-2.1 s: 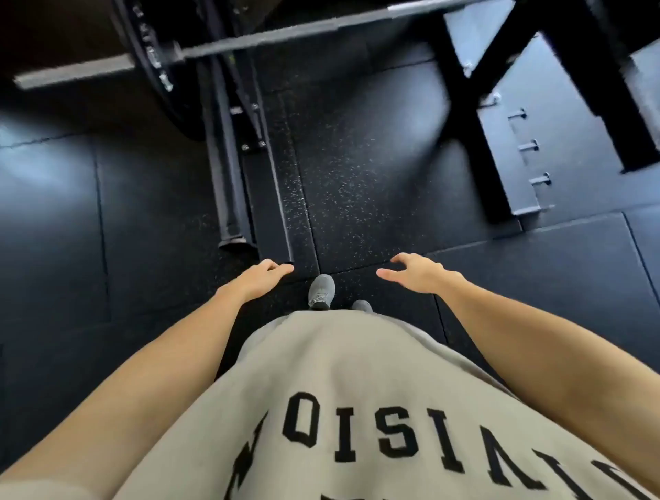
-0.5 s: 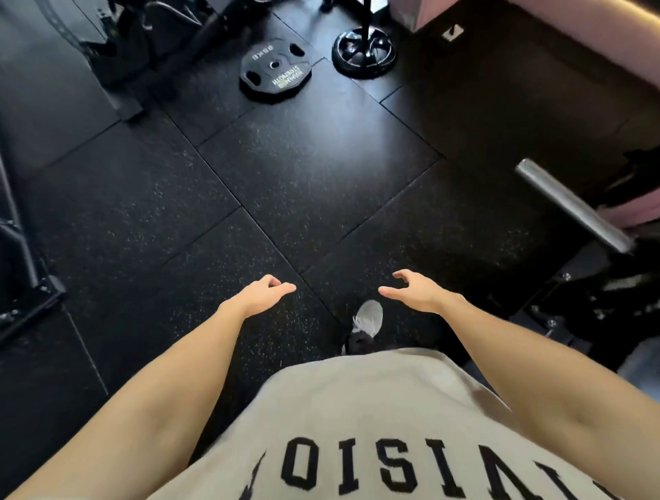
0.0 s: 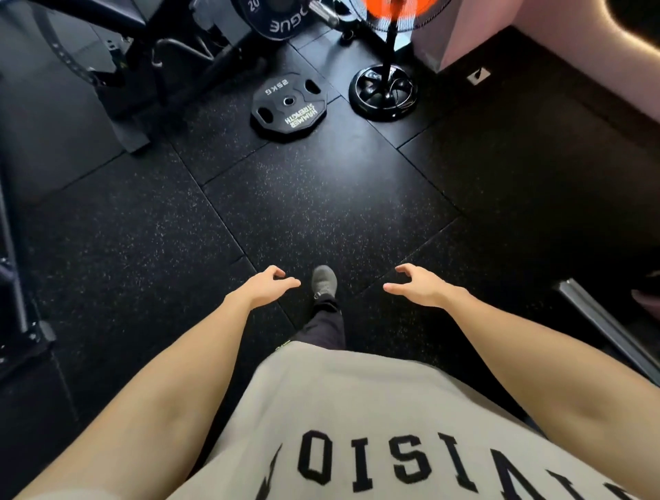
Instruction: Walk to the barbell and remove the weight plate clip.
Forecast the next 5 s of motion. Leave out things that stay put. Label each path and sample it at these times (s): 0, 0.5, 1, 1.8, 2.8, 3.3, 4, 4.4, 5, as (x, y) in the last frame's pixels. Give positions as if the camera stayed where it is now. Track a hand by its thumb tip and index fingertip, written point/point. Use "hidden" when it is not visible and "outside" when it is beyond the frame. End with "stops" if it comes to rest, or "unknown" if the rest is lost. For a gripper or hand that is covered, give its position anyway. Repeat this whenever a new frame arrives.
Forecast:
left hand: (298, 272)/(283, 269) (303, 114)/(292, 120) (371, 29)/(363, 33) (469, 68)/(473, 77) (650, 121)/outside outside outside outside outside
right hand: (382, 279)/(395, 265) (372, 133)/(388, 133) (426, 56)/(444, 63) (444, 116)/(448, 157) (561, 188)/(562, 262) outside outside outside outside

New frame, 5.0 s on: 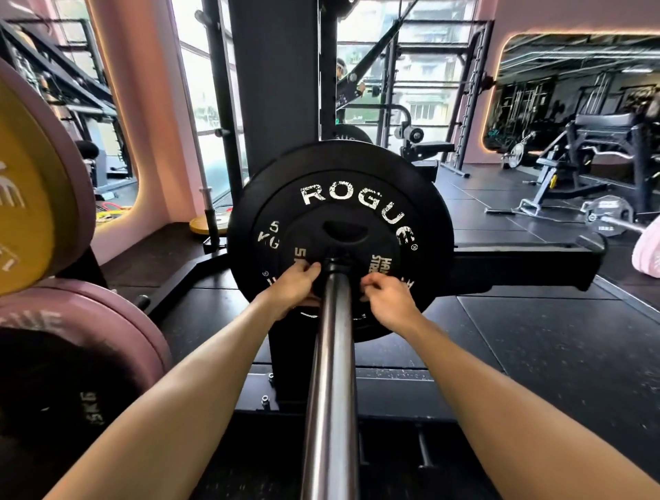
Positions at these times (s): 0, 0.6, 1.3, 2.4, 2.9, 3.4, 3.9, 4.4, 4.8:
black barbell collar clip: (339, 270) (336, 271) (339, 273) (342, 313) (339, 484) outside (556, 292) (543, 218) (513, 227)
left hand: (320, 263)/(323, 272) (327, 242)/(311, 254) (347, 240)/(327, 263) (338, 297)/(315, 310) (339, 446)/(320, 414) outside (602, 329)/(499, 250) (542, 233)/(513, 206) (510, 239)/(490, 220)
right hand: (369, 289)/(356, 287) (349, 239)/(360, 278) (346, 248)/(355, 275) (381, 301)/(371, 345) (416, 440)/outside outside (643, 268)/(618, 279) (579, 216)/(584, 220) (544, 229)/(541, 234)

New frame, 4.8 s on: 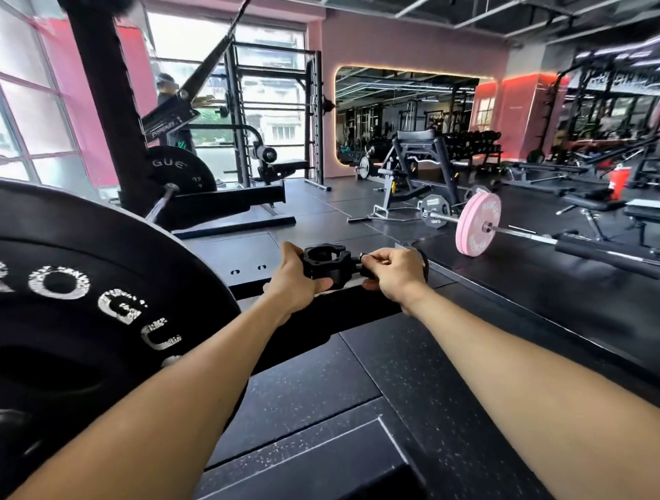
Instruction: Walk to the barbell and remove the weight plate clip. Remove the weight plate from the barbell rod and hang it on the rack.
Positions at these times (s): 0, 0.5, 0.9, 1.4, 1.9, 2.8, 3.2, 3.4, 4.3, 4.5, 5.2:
small black Hammer Strength 5 kg plate: (15, 412) (15, 412) (15, 412) (15, 412) (15, 412) outside outside outside hidden hidden hidden
left hand: (328, 280)/(301, 260) (333, 300)/(299, 266) (317, 350)/(287, 297) outside outside outside outside unknown
right hand: (363, 260)/(360, 266) (355, 269)/(375, 266) (354, 311)/(379, 286) (199, 461)/(273, 361) (13, 402)/(97, 327) (89, 419)/(130, 360) outside outside unknown

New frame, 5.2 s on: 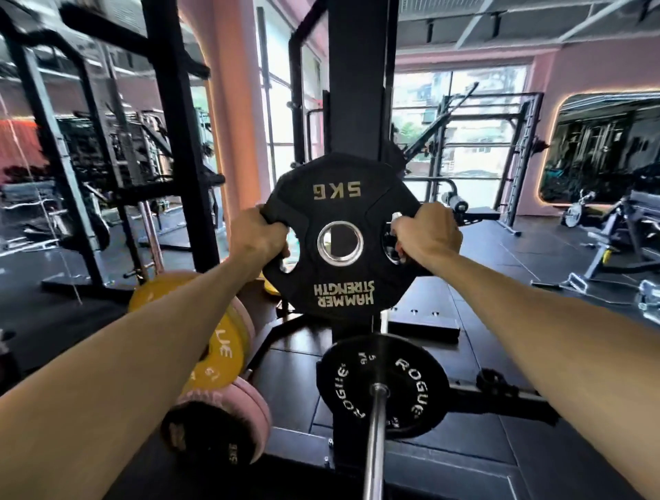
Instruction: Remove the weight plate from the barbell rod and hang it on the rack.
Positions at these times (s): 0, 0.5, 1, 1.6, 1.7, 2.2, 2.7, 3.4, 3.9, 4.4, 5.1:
small black Hammer Strength 5 kg plate: (340, 241) (179, 179) outside outside outside (5, 15) (73, 19) (151, 53) (139, 49) stops
left hand: (276, 221)/(284, 226) (128, 167)/(130, 172) outside outside outside outside (51, 20)/(55, 24) (128, 51)/(136, 54) (125, 58)/(124, 65) (132, 143)/(137, 142) (141, 181)/(169, 174)
right hand: (396, 217)/(403, 226) (256, 162)/(263, 176) (41, 159)/(57, 176) (45, 84)/(66, 97) (56, 64)/(82, 75) (62, 9)/(83, 19) (118, 15)/(128, 19) (184, 45)/(192, 49) (171, 51)/(189, 70) (168, 145)/(198, 144) (187, 190)/(231, 179)

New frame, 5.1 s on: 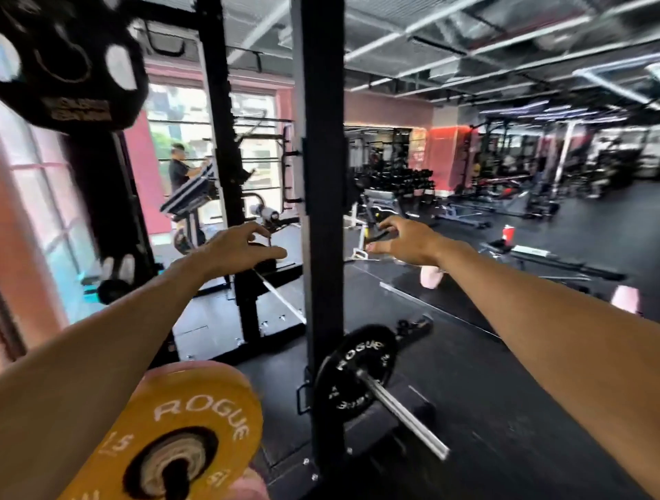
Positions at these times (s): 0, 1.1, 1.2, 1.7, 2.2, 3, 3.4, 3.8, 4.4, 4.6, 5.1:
large black Rogue 5 kg bumper plate: (357, 371) (357, 371) (357, 371) (357, 371) (357, 371) (357, 371) (358, 369) (361, 373) (398, 409) (417, 426) (444, 452)
left hand: (290, 252)/(274, 239) (395, 232)/(370, 223) (384, 232)/(359, 224) (378, 238)/(354, 231) (397, 287)/(371, 278) (373, 378)/(333, 361) (350, 372)/(321, 362) (351, 374)/(327, 363) (387, 415)/(359, 404) (407, 435)/(379, 425) (434, 460)/(406, 449)
right hand: (366, 248)/(378, 230) (453, 233)/(450, 222) (439, 230)/(436, 219) (414, 232)/(407, 221) (428, 272)/(419, 260) (406, 355)/(402, 328) (381, 355)/(384, 331) (384, 357)/(387, 336) (426, 388)/(428, 363) (446, 404)/(448, 378) (480, 431)/(469, 392)

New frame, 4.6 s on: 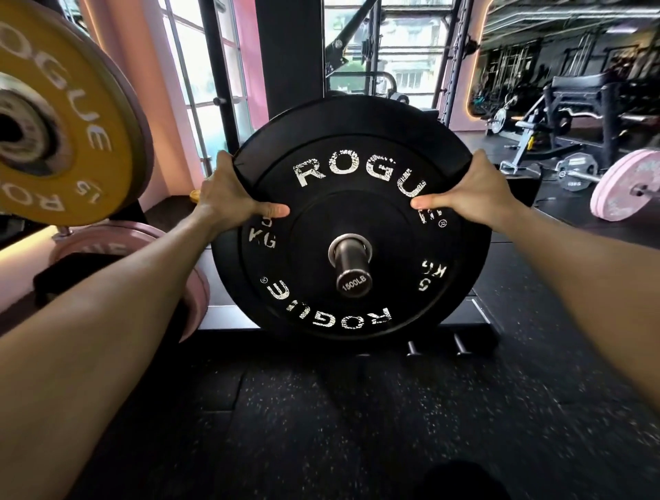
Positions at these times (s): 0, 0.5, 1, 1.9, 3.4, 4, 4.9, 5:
large black Rogue 5 kg bumper plate: (350, 237) (356, 272) (363, 132) outside outside outside outside outside
left hand: (289, 208)/(240, 168) (276, 230)/(221, 177) (249, 28)/outside unknown
right hand: (413, 200)/(455, 169) (433, 229)/(478, 180) (501, 5)/outside unknown

